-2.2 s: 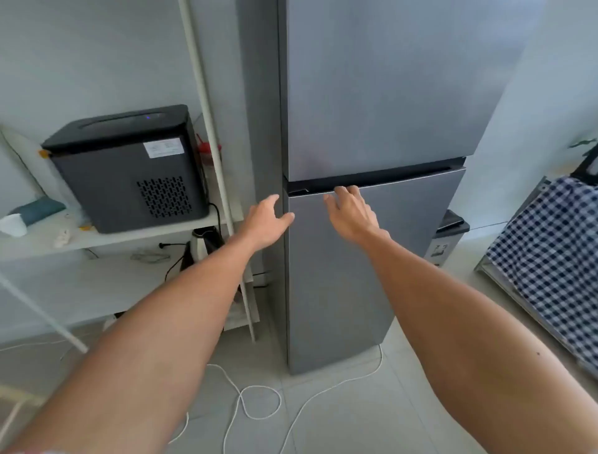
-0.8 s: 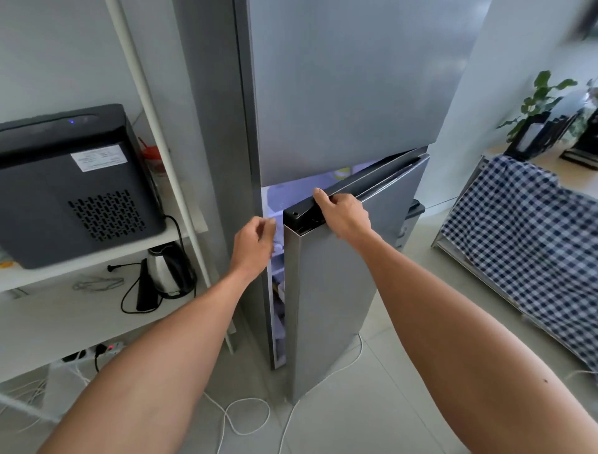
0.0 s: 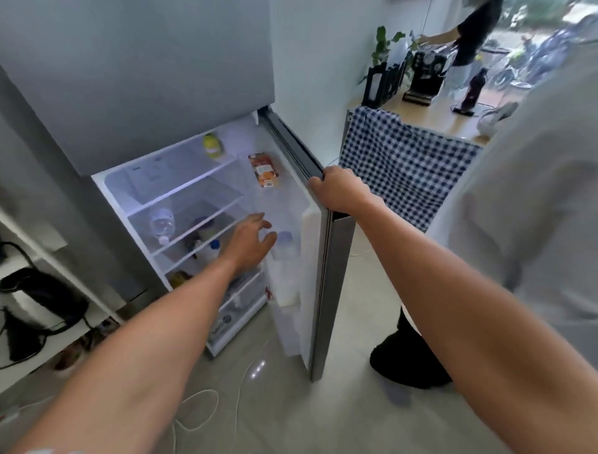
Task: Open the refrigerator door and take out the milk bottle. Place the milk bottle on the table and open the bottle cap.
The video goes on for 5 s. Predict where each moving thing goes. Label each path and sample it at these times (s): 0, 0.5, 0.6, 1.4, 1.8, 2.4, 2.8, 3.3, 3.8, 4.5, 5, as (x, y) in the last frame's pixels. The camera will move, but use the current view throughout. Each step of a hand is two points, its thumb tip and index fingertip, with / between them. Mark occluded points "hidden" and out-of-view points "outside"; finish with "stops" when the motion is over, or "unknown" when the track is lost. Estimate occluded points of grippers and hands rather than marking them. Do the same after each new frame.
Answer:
grey lower refrigerator door: (299, 248) (303, 238) (299, 237) (299, 224) (301, 228) (295, 256) (258, 276) (205, 259) (205, 240) stops
white plastic milk bottle: (285, 271) (285, 271) (285, 271) (279, 252) (263, 252) (246, 277) (157, 284) (46, 266) (57, 235) (66, 227) (46, 233)
blue bottle cap: (284, 238) (284, 238) (284, 238) (262, 226) (237, 223) (235, 225) (127, 227) outside (8, 179) (17, 170) outside
left hand: (272, 235)/(268, 228) (303, 225)/(303, 224) (297, 225)/(296, 220) (280, 244)/(288, 250) (258, 244)/(267, 255) (218, 224)/(228, 236) (143, 226)/(156, 246) (46, 221)/(67, 244) (33, 210)/(46, 232) (34, 200)/(42, 222) (22, 194)/(24, 221)
right hand: (317, 178)/(325, 185) (354, 164)/(363, 176) (353, 166)/(363, 176) (349, 165)/(364, 176) (349, 166)/(364, 177) (335, 189)/(335, 194) (245, 197)/(250, 205) (167, 194)/(170, 176) (157, 194)/(148, 164) (153, 221)/(154, 230) (128, 234)/(119, 260)

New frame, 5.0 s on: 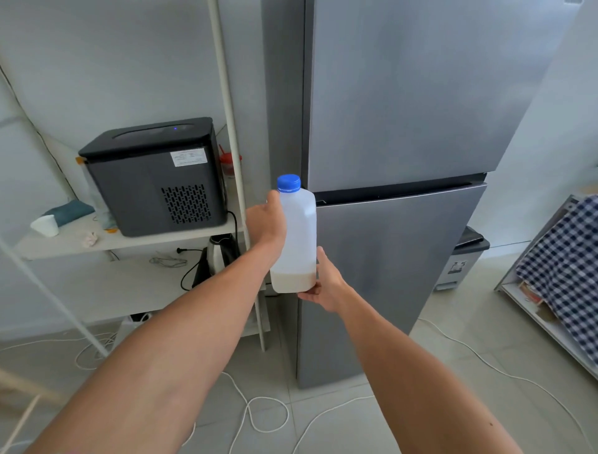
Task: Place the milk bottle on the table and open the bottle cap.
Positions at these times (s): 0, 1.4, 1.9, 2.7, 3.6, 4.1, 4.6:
white plastic milk bottle: (293, 237) outside hidden hidden hidden hidden hidden
blue bottle cap: (289, 183) outside hidden hidden hidden hidden hidden
left hand: (277, 195)/(269, 215) outside unknown
right hand: (316, 249)/(300, 266) outside unknown

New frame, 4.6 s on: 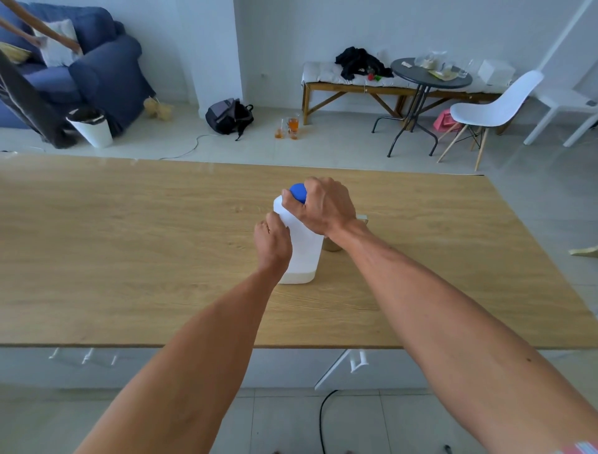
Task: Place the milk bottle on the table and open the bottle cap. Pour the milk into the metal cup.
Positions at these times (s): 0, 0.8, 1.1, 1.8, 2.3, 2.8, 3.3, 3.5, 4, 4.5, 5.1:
white plastic milk bottle: (299, 238) (301, 239) (302, 240) (302, 238) (303, 237) (303, 236) (298, 236) (294, 237) (288, 257) stops
blue bottle cap: (299, 192) (302, 193) (302, 182) (343, 269) (336, 280) stops
left hand: (273, 226)/(276, 234) (274, 223)/(284, 227) (279, 224)/(285, 238) (278, 224)/(284, 239) (278, 224)/(284, 238) (279, 211)/(276, 236) (276, 203)/(273, 228) (274, 199)/(269, 221) (298, 200)/(292, 221) (310, 209)/(304, 225) (315, 215)/(307, 229)
right hand: (286, 191)/(315, 203) (284, 198)/(314, 185) (297, 188)/(300, 179) (332, 276)/(338, 267) (351, 251)/(354, 255) (363, 224)/(357, 230) (348, 246)/(342, 247) (350, 248)/(343, 250) (356, 248)/(351, 252) stops

